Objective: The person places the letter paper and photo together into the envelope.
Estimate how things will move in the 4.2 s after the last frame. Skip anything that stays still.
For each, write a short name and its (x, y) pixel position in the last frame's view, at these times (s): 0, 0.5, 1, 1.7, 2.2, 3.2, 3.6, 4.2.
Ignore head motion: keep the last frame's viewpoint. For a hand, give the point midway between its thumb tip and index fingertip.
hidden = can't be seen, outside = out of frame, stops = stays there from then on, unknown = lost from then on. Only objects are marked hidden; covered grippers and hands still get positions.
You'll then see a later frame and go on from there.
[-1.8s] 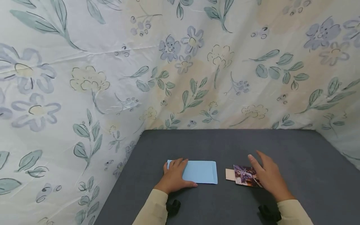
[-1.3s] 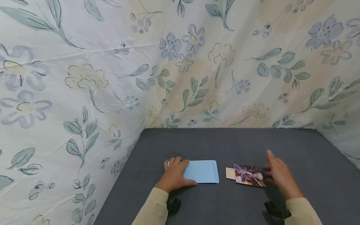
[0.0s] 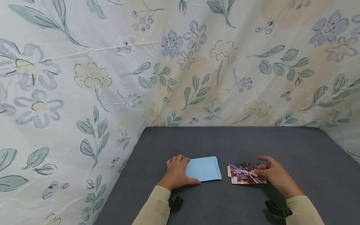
colorful photo: (247, 174) (243, 170) (239, 170) (236, 170) (232, 171) (227, 173) (225, 173) (222, 176)
right hand: (259, 164) (255, 163) (251, 165) (247, 166) (244, 167) (239, 169) (237, 170) (233, 174)

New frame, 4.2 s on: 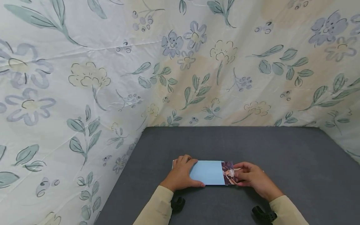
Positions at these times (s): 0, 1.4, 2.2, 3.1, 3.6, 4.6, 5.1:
folded pale pink letter paper: hidden (260, 169) (260, 169) (260, 169) (260, 169) (255, 168) (247, 171)
right hand: (235, 172) (230, 172) (230, 172) (233, 164) (251, 158) (267, 159) (261, 159)

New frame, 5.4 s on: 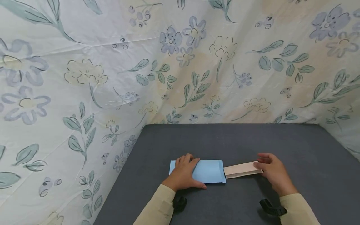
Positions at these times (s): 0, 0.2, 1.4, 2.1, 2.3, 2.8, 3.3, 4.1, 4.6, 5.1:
folded pale pink letter paper: (243, 170) (243, 168) (240, 163) (235, 163) (235, 163) (231, 164) (225, 171) (223, 167) stops
right hand: (259, 158) (259, 160) (254, 158) (250, 159) (249, 159) (246, 161) (242, 166) (241, 167) (239, 168) (237, 169)

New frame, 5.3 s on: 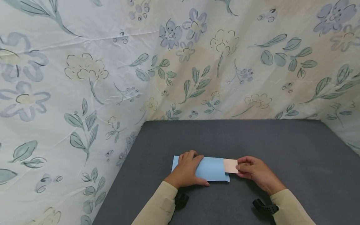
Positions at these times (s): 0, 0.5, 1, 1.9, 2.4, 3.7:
light blue envelope: (201, 169) (204, 167) (205, 169) (208, 170) (212, 168) (197, 166)
left hand: (208, 170) (211, 168) (212, 170) (215, 172) (220, 169) (204, 166)
right hand: (238, 166) (237, 164) (235, 165) (234, 167) (237, 163) (244, 157)

